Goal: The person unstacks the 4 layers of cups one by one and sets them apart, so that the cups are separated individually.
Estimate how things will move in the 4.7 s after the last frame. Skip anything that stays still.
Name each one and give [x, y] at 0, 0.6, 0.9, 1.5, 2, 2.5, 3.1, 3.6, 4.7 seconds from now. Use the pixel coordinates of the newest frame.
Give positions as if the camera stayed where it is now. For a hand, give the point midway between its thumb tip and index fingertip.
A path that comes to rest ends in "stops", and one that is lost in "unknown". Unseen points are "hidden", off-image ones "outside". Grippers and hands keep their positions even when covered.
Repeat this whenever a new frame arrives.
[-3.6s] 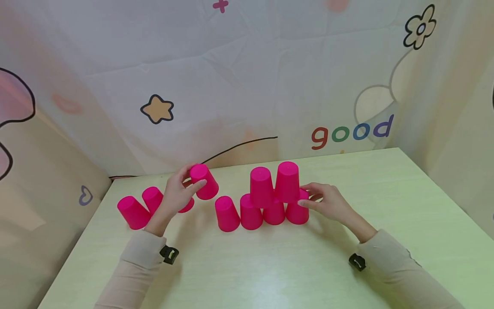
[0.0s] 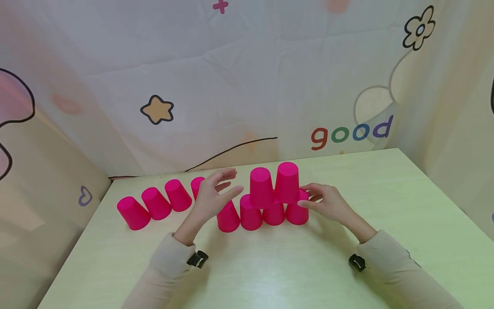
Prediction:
pink plastic cup: [262, 187] [262, 187] [261, 187] [259, 188] [251, 188] [238, 189] [218, 190] [200, 193] [182, 204]
left hand: [242, 177] [260, 176] [264, 176] [262, 176] [255, 177] [242, 178] [223, 178] [206, 180] [187, 189]

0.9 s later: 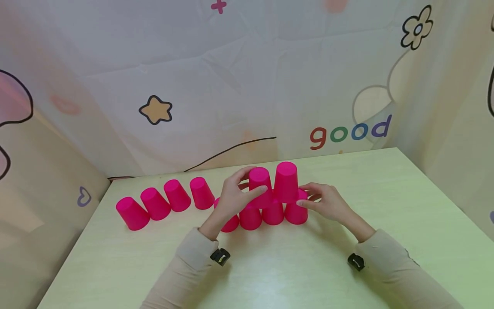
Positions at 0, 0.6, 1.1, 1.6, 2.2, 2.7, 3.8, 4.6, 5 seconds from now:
pink plastic cup: [260, 187] [258, 188] [250, 187] [236, 189] [217, 190] [198, 193] [180, 204] [185, 208] [184, 210]
left hand: [263, 176] [261, 176] [253, 176] [241, 178] [221, 178] [205, 180] [186, 189] [190, 194] [185, 190]

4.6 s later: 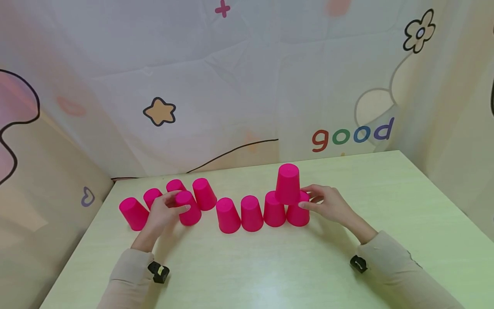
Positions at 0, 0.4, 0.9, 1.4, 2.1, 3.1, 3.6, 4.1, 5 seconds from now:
pink plastic cup: [288, 185] [288, 185] [288, 185] [288, 185] [288, 185] [288, 185] [288, 183] [287, 184] [261, 180]
left hand: [192, 195] [187, 191] [190, 182] [208, 180] [237, 177] [280, 169] [289, 171] [288, 173] [262, 169]

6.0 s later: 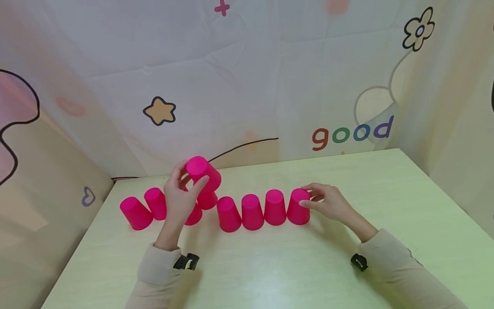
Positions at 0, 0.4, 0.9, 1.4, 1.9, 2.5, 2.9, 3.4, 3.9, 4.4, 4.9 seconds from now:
pink plastic cup: [203, 174] [189, 178] [172, 187] [157, 195] [158, 207] [165, 214] stops
left hand: [206, 167] [192, 172] [173, 179] [160, 186] [160, 196] [168, 201] [169, 206] [162, 199] [175, 195] [202, 202] [222, 204]

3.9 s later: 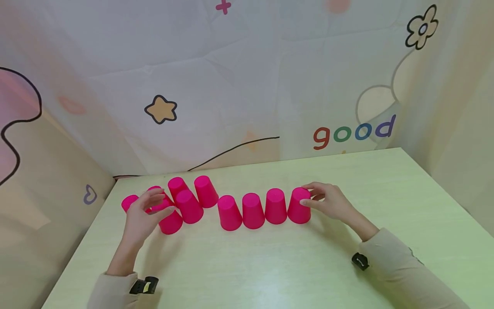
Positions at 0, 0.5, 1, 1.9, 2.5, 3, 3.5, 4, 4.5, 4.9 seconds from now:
pink plastic cup: [230, 213] [230, 213] [230, 213] [228, 212] [220, 213] [206, 219] [190, 227] [168, 234] [151, 233] [146, 229]
left hand: [177, 194] [203, 200] [223, 203] [231, 201] [222, 202] [209, 207] [194, 212] [173, 219] [154, 218] [151, 215]

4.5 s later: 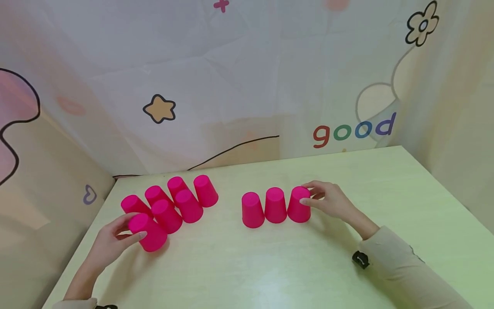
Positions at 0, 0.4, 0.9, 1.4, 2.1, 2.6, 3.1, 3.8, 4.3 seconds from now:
left hand: [154, 218] [150, 214] [146, 214] [138, 206] [170, 202] [193, 202] [216, 203] [243, 200] [255, 199]

